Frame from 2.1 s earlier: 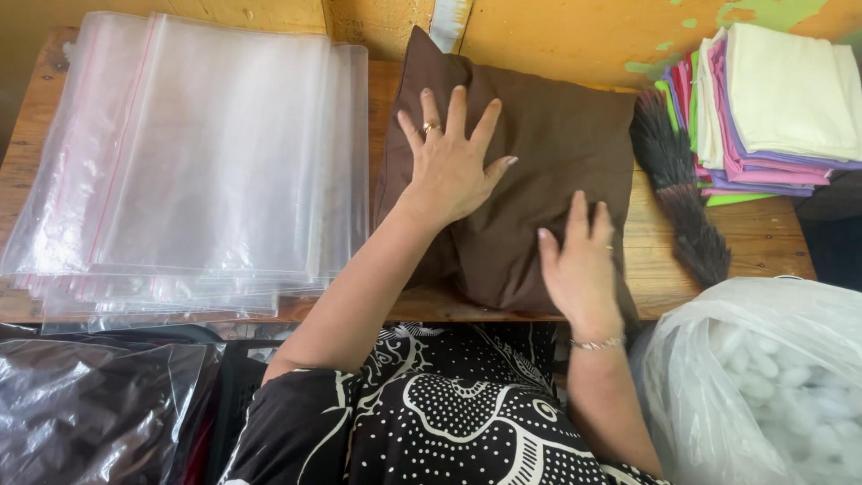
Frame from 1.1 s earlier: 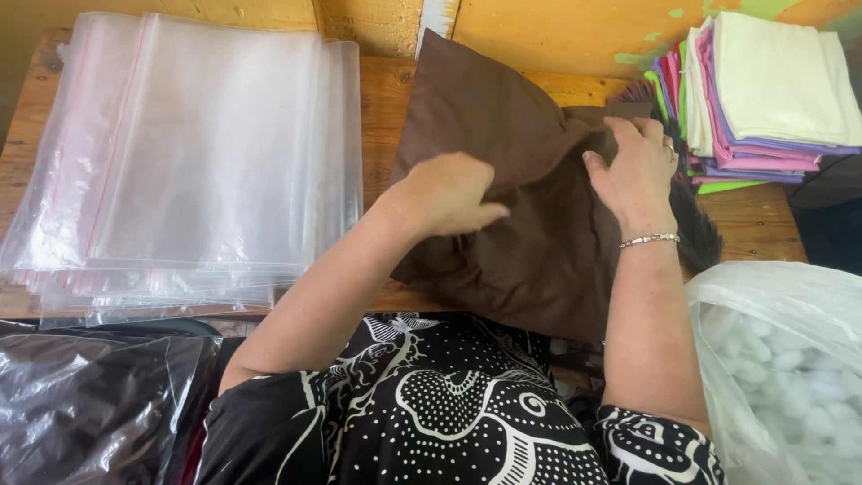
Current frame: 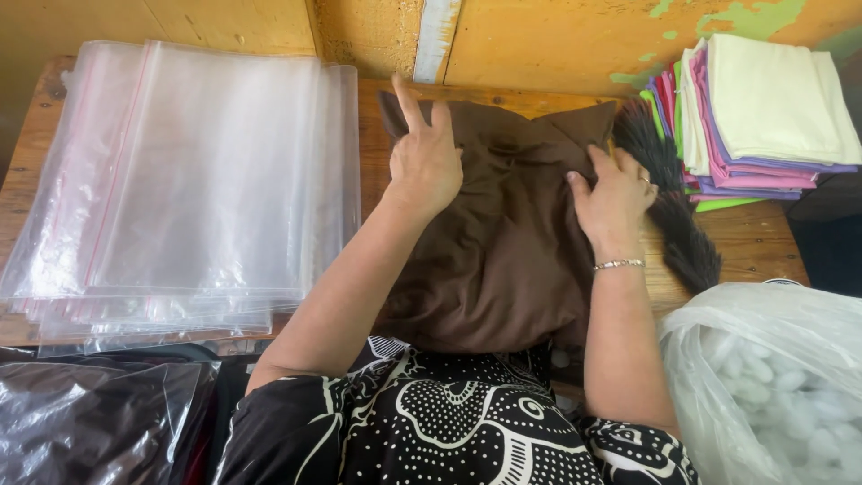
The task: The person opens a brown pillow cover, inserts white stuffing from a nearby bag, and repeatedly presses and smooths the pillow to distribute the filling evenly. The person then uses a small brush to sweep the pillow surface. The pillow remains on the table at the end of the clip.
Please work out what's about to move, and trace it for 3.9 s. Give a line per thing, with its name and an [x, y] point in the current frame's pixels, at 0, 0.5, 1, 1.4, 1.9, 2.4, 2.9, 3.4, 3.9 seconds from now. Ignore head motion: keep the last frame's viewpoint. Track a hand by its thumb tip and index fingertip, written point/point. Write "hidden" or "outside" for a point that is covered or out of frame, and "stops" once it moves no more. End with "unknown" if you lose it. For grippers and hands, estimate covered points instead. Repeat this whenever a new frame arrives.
brown pillow: [496, 222] [521, 208] [489, 217] [481, 220] [488, 215] [488, 211] [489, 222] [484, 217] [499, 207]
left hand: [459, 157]/[439, 112] [475, 184]/[456, 174] [477, 221]/[462, 170] [433, 209]/[418, 186] [464, 191]/[453, 156] [476, 173]/[466, 148] [467, 177]/[463, 168] [474, 174]/[449, 136] [458, 164]/[438, 175]
right hand: [572, 177]/[593, 151] [525, 243]/[516, 224] [521, 269]/[531, 221] [571, 244]/[596, 207] [512, 240]/[522, 222] [517, 184]/[535, 152] [492, 198]/[504, 162] [548, 223]/[582, 191] [534, 201]/[541, 182]

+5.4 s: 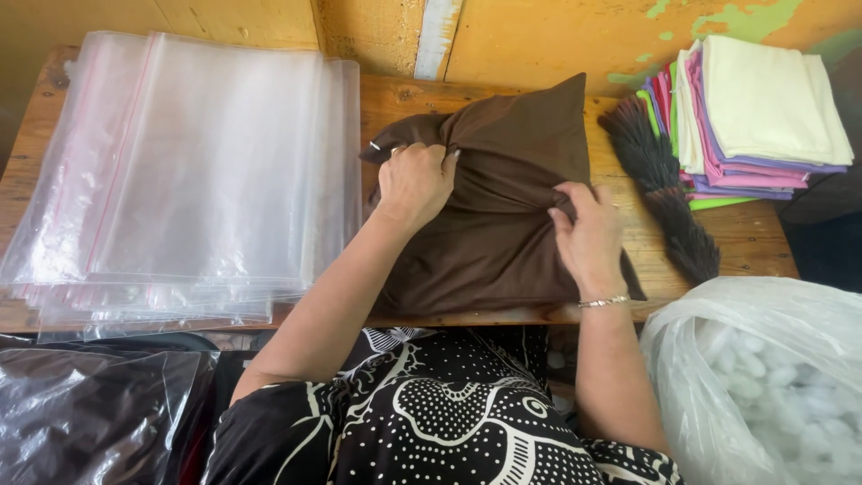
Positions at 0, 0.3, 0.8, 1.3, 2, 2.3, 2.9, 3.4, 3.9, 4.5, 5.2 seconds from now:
brown pillow: [496, 205] [492, 223] [506, 232] [502, 228] [497, 225] [497, 226] [496, 223] stops
left hand: [453, 166]/[438, 175] [496, 184]/[472, 132] [493, 214]/[483, 198] [501, 220]/[472, 132] [490, 222]/[473, 149] [492, 228]/[486, 161] [494, 197]/[486, 159] [488, 199]/[474, 180] [489, 197]/[478, 169] [494, 188]/[463, 145] [492, 190]/[462, 144]
right hand: [553, 213]/[559, 189] [579, 201]/[589, 167] [527, 199]/[534, 181] [505, 191]/[501, 172] [497, 191]/[505, 179] [499, 187]/[508, 180] [511, 184]/[545, 160] [530, 187]/[538, 173] [534, 179]/[543, 172] stops

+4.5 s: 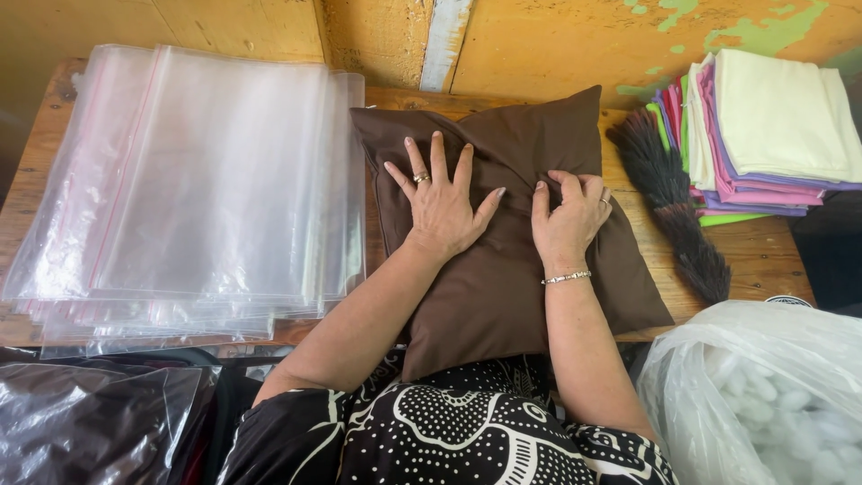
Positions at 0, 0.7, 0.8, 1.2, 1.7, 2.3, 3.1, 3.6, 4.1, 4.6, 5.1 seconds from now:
left hand: [499, 194]/[468, 151] [497, 196]/[467, 150] [498, 196]/[468, 149] [488, 193]/[464, 159] [462, 180]/[453, 186] [516, 159]/[497, 133] [500, 178]/[487, 171] [502, 172]/[491, 130] [492, 161]/[467, 141] [502, 185]/[484, 187] [480, 157]/[467, 111]
right hand: [541, 187]/[551, 180] [540, 186]/[550, 180] [540, 186]/[549, 180] [557, 238]/[596, 201] [588, 223]/[592, 214] [582, 176]/[606, 149] [534, 209]/[582, 169] [540, 190]/[556, 176] [532, 170]/[567, 150] [509, 188]/[530, 149] [572, 172]/[606, 134]

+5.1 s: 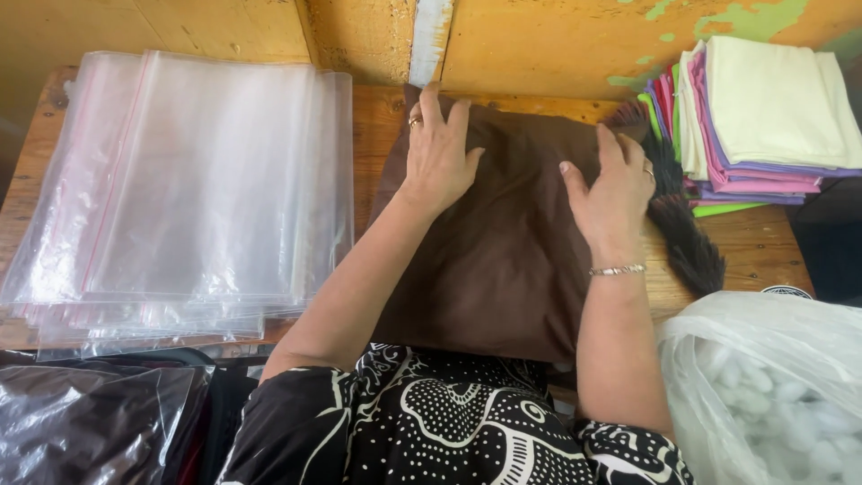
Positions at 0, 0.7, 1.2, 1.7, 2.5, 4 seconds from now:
brown pillow: [496, 229] [513, 219] [493, 195] [501, 222] [506, 230] [501, 249]
left hand: [476, 153]/[463, 107] [489, 177]/[471, 177] [465, 194]/[437, 178] [492, 166]/[468, 122] [490, 184]/[475, 148] [505, 208]/[498, 204]
right hand: [569, 165]/[602, 126] [551, 191]/[552, 183] [516, 269]/[520, 232] [561, 210]/[592, 176] [514, 232]/[532, 194] [553, 213]/[558, 177]

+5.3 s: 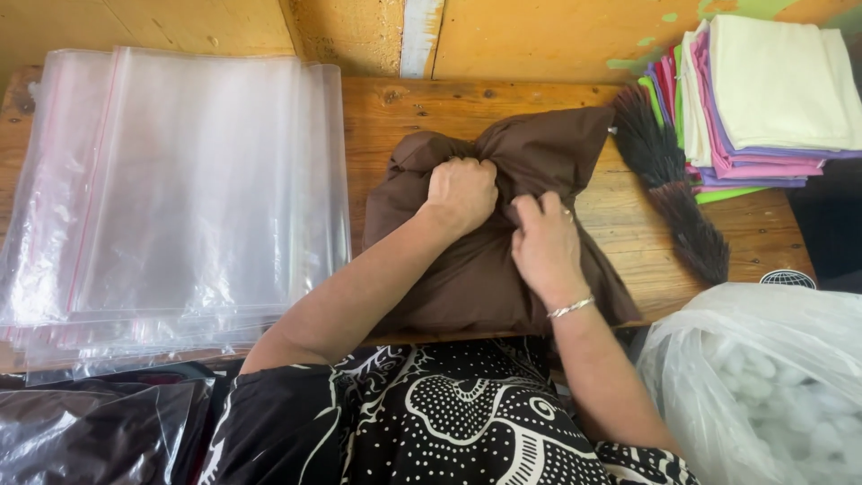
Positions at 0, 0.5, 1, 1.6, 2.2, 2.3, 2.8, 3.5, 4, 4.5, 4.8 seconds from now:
brown pillow: [496, 226] [491, 230] [497, 222] [460, 206] [487, 193] [483, 190] [482, 203] [482, 190] [500, 216] [507, 196] [500, 182]
left hand: [488, 188]/[479, 184] [478, 181]/[458, 133] [482, 193]/[470, 186] [475, 229]/[448, 165] [452, 160]/[427, 138] [457, 175]/[440, 121] [469, 210]/[435, 186] [458, 193]/[454, 198] [440, 227]/[413, 221] [485, 179]/[474, 138] [454, 182]/[432, 182]
right hand: [521, 233]/[516, 206] [559, 213]/[589, 176] [506, 210]/[521, 168] [479, 269]/[520, 220] [541, 226]/[585, 188] [462, 294]/[495, 234] [599, 253]/[628, 210] [503, 217]/[509, 170] [591, 220]/[628, 177] [502, 265]/[527, 208] [550, 236]/[550, 207]

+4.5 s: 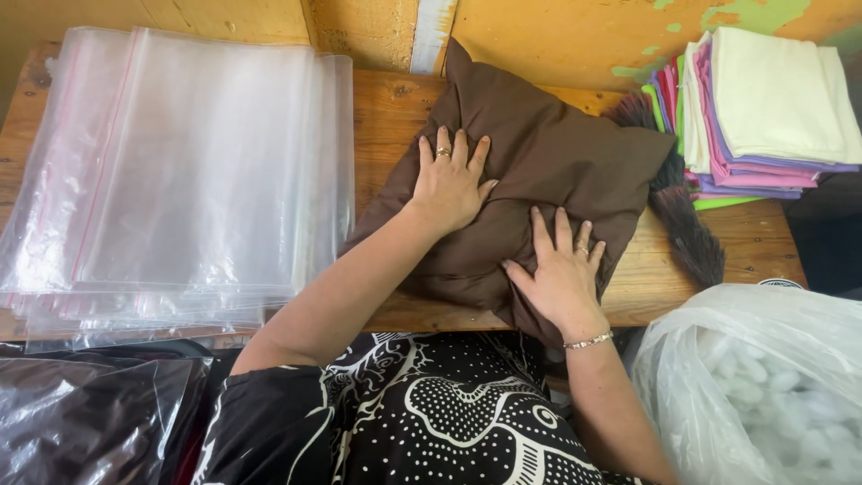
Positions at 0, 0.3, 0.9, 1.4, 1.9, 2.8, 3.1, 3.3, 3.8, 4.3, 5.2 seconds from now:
brown pillow: [515, 199] [508, 185] [474, 186] [475, 189] [482, 194] [474, 239] [480, 236] [473, 229] [486, 198] [469, 221] [471, 226]
left hand: [494, 182]/[484, 141] [462, 184]/[441, 183] [496, 246]/[492, 200] [491, 253]/[486, 228] [500, 251]/[499, 212] [482, 213]/[476, 182] [485, 198]/[479, 202] [482, 213]/[486, 174] [477, 147]/[432, 99] [477, 194]/[468, 170] [489, 168]/[478, 129]
right hand: [507, 267]/[534, 211] [556, 240]/[556, 212] [528, 217]/[547, 193] [499, 217]/[506, 199] [501, 229]/[505, 197] [486, 218]/[490, 191] [523, 174]/[544, 158] [465, 210]/[477, 201] [637, 155]/[652, 147] [494, 210]/[484, 195] [522, 241]/[534, 203]

